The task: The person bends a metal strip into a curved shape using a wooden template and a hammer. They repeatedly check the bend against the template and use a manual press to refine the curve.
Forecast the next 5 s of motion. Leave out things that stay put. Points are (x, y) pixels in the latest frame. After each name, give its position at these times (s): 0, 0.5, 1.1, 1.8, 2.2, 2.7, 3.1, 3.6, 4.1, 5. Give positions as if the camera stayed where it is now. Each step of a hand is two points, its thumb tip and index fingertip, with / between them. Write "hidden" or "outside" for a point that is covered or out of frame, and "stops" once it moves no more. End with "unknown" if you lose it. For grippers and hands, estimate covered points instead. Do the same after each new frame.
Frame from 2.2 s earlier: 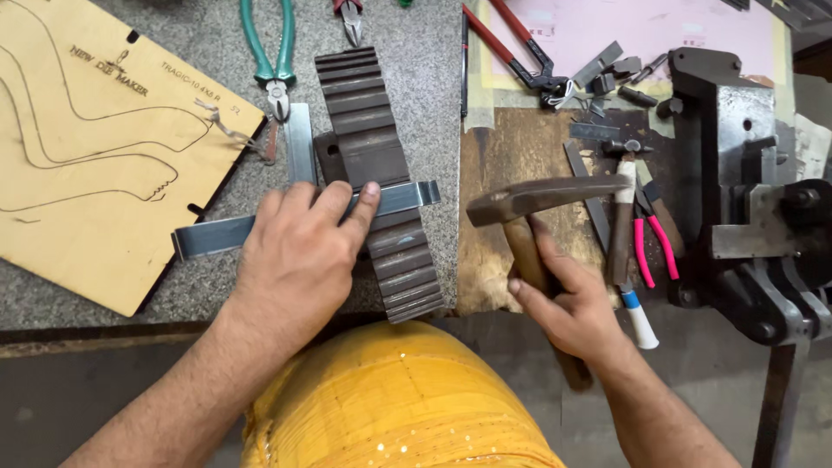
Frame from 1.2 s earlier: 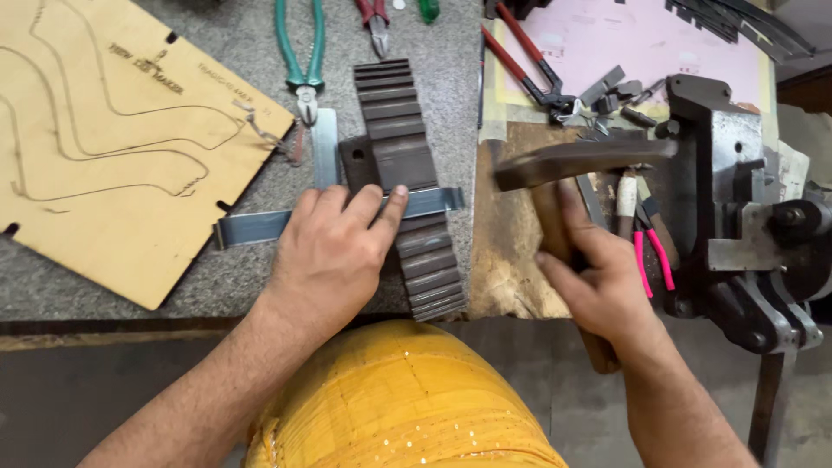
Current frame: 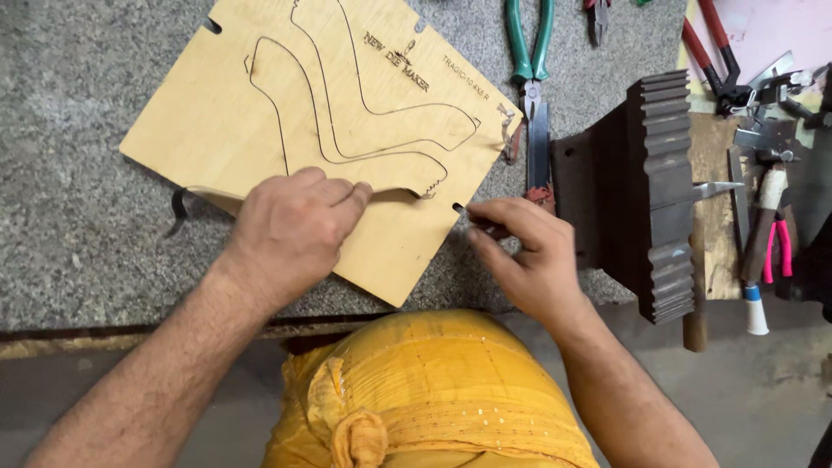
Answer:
bent steel strip: (302, 198) (298, 192) (297, 191) (303, 198) (408, 250) (557, 246) (562, 246) (557, 245) (551, 244) (513, 281)
large wooden-handled hammer: (695, 257) (695, 257) (695, 257) (695, 257) (695, 257) (679, 248) (642, 257) (678, 277) (712, 280) (686, 264)
left hand: (343, 210)/(361, 188) (340, 204)/(351, 184) (337, 210)/(352, 189) (342, 213)/(356, 204) (440, 261)/(447, 228) (616, 254)/(605, 232) (629, 239)/(594, 216) (625, 241)/(594, 214) (626, 240)/(593, 207) (583, 281)/(585, 225)
right hand: (473, 230)/(474, 206) (431, 208)/(426, 179) (415, 203)/(414, 186) (417, 208)/(419, 194) (506, 245)/(515, 248) (688, 267)/(720, 246) (654, 284)/(661, 250) (690, 307)/(730, 263) (718, 313)/(755, 266) (677, 268)/(698, 221)

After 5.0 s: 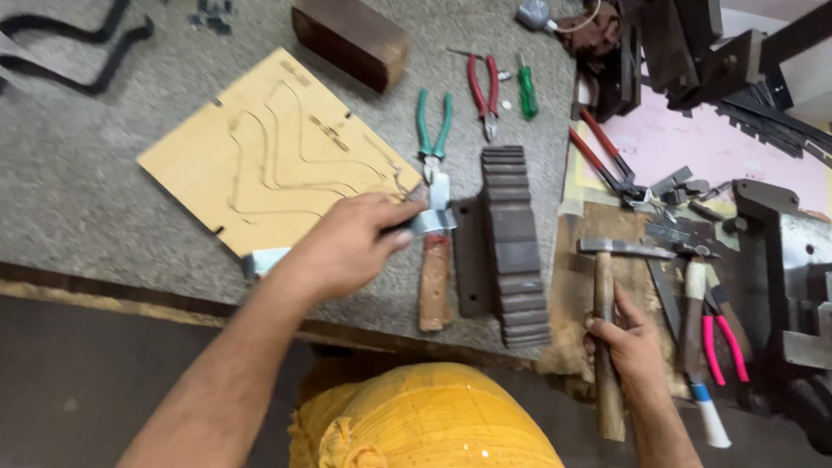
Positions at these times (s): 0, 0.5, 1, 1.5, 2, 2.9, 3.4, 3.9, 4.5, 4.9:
bent steel strip: (354, 242) (222, 198) (216, 184) (215, 185) (212, 187) (207, 193) (215, 197) (218, 196) (201, 177) (175, 186)
large wooden-handled hammer: (605, 322) (582, 303) stops
left hand: (409, 248)/(418, 210) (253, 208)/(271, 199) (247, 195)/(266, 184) (244, 196)/(261, 186) (246, 196)/(263, 190) (199, 185)/(214, 180) (196, 189)/(214, 187) (193, 202)/(220, 198) (181, 190)/(204, 180) (182, 198)/(182, 196)
right hand: (590, 322)/(610, 281) (622, 297)/(636, 285) (320, 213)/(322, 196) (307, 201)/(303, 184) (296, 198)/(295, 184) (296, 201)/(295, 189) (297, 205)/(296, 191) (286, 204)/(288, 180) (244, 198)/(229, 172) (210, 207)/(217, 191)

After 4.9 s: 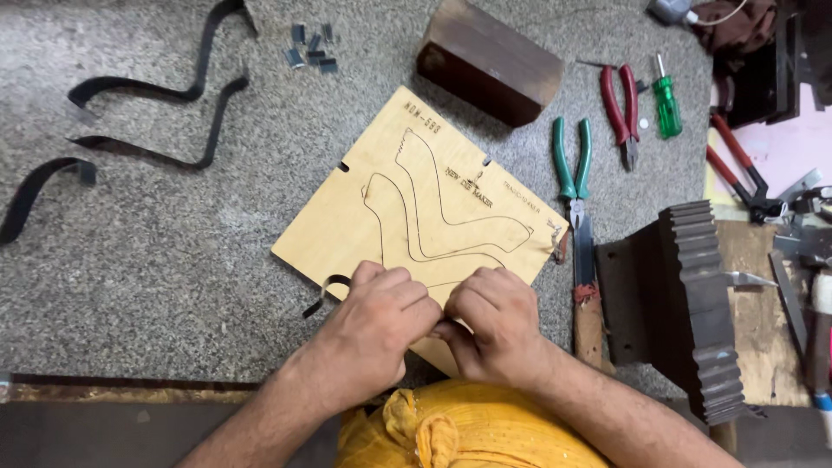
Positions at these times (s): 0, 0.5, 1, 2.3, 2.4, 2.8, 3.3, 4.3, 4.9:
bent steel strip: (403, 309) (399, 302) (380, 273) (388, 283) (389, 284) (372, 288) (380, 290) (380, 293) (388, 288)
left hand: (418, 326)/(424, 328) (390, 303)/(409, 293) (379, 290)/(398, 275) (379, 292)/(403, 277) (374, 289)/(395, 276) (355, 283)/(367, 280) (363, 293)/(377, 289) (349, 287)/(374, 283) (362, 285)/(375, 274)
right hand: (437, 325)/(455, 317) (445, 308)/(459, 260) (496, 303)/(501, 273) (470, 286)/(467, 273) (470, 287)/(467, 273) (468, 288)/(465, 273) (467, 288)/(464, 273) (471, 290)/(468, 275) (476, 291)/(473, 276)

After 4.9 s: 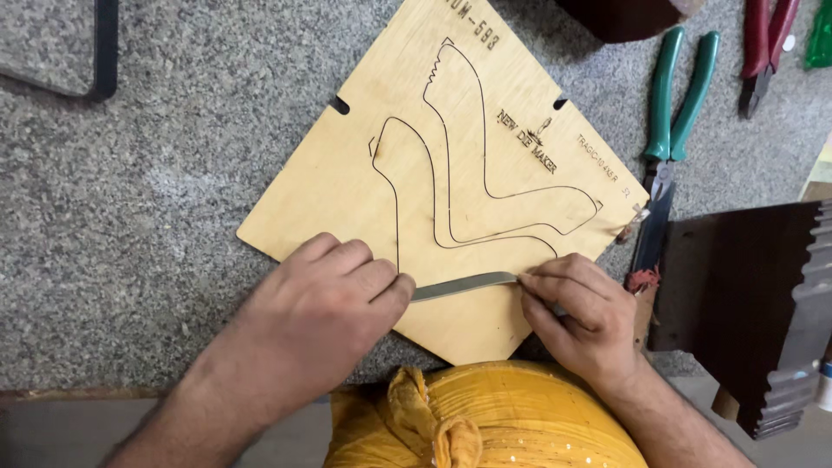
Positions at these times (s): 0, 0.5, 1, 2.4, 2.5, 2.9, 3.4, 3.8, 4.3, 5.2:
bent steel strip: (411, 295) (417, 292) (415, 291) outside outside outside outside outside outside outside
left hand: (379, 312)/(397, 290) (385, 308)/(398, 296) (388, 308)/(403, 288) outside outside outside outside outside outside outside/(783, 431)
right hand: (526, 291)/(527, 276) (527, 290)/(529, 276) (524, 286)/(530, 277) (779, 452)/(825, 465) (746, 441)/(769, 451) (751, 448)/(748, 463) (749, 445)/(741, 454) (750, 448)/(744, 451) (720, 449)/(717, 450) outside

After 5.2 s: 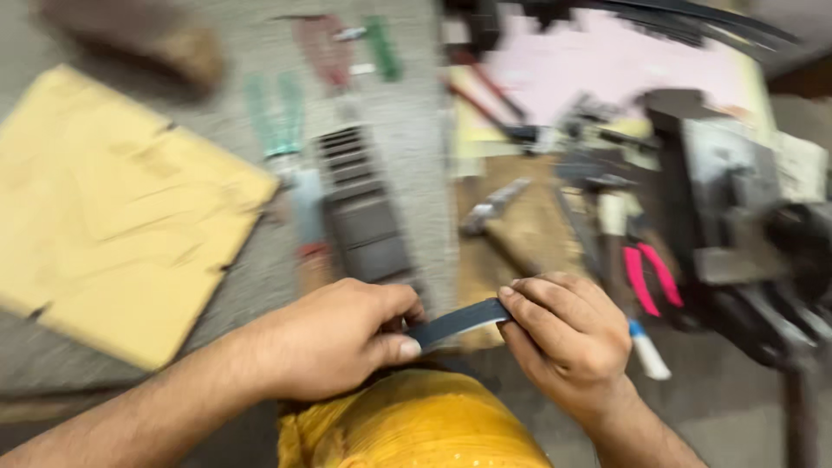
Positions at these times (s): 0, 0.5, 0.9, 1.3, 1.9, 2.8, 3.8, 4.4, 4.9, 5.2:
bent steel strip: (419, 338) (138, 296) (133, 278) (131, 276) (141, 280) (144, 284) (152, 279) (161, 272) (145, 267) (184, 276)
left hand: (405, 357)/(410, 329) (121, 315)/(140, 298) (103, 292)/(130, 275) (99, 290)/(123, 272) (125, 288)/(146, 277) (112, 291)/(131, 280) (104, 283)/(117, 278) (126, 283)/(147, 267) (165, 269)/(182, 250) (231, 264)/(247, 259)
right hand: (501, 309)/(506, 286) (231, 290)/(223, 265) (237, 263)/(219, 250) (237, 255)/(221, 245) (217, 255)/(210, 243) (232, 256)/(226, 245) (245, 256)/(239, 247) (239, 255)/(230, 241) (226, 253)/(216, 240) (266, 264)/(248, 253)

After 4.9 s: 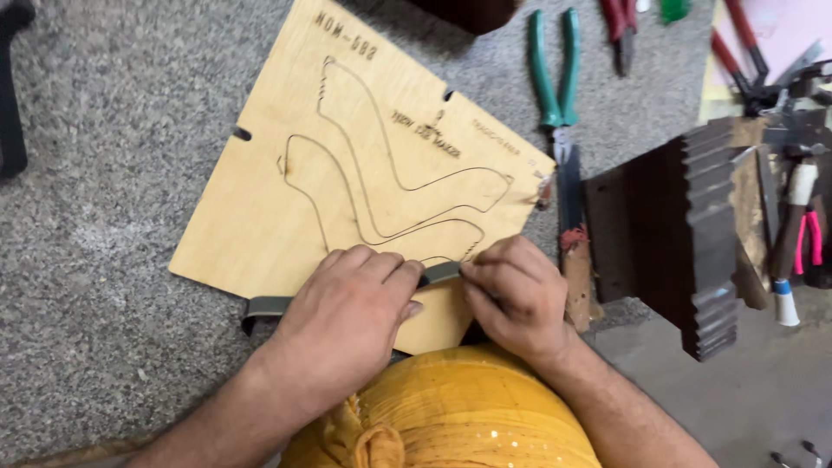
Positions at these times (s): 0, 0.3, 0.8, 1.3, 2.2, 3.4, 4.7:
bent steel strip: (364, 292) (462, 326) (612, 309) (615, 303) (600, 291) (343, 301) (303, 302)
large wooden-handled hammer: (731, 241) (731, 241) (690, 245) (699, 258) (760, 292) (729, 262) (729, 262)
left hand: (416, 306)/(418, 274) (526, 316)/(520, 299) (682, 294)/(666, 273) (676, 281)/(653, 262) (665, 271)/(639, 251) (388, 299)/(401, 279) (284, 299)/(306, 275)
right hand: (467, 277)/(470, 267) (576, 322)/(591, 324) (694, 267)/(723, 246) (698, 272)/(715, 254) (763, 305)/(775, 277) (800, 298)/(817, 280) (424, 272)/(422, 260)

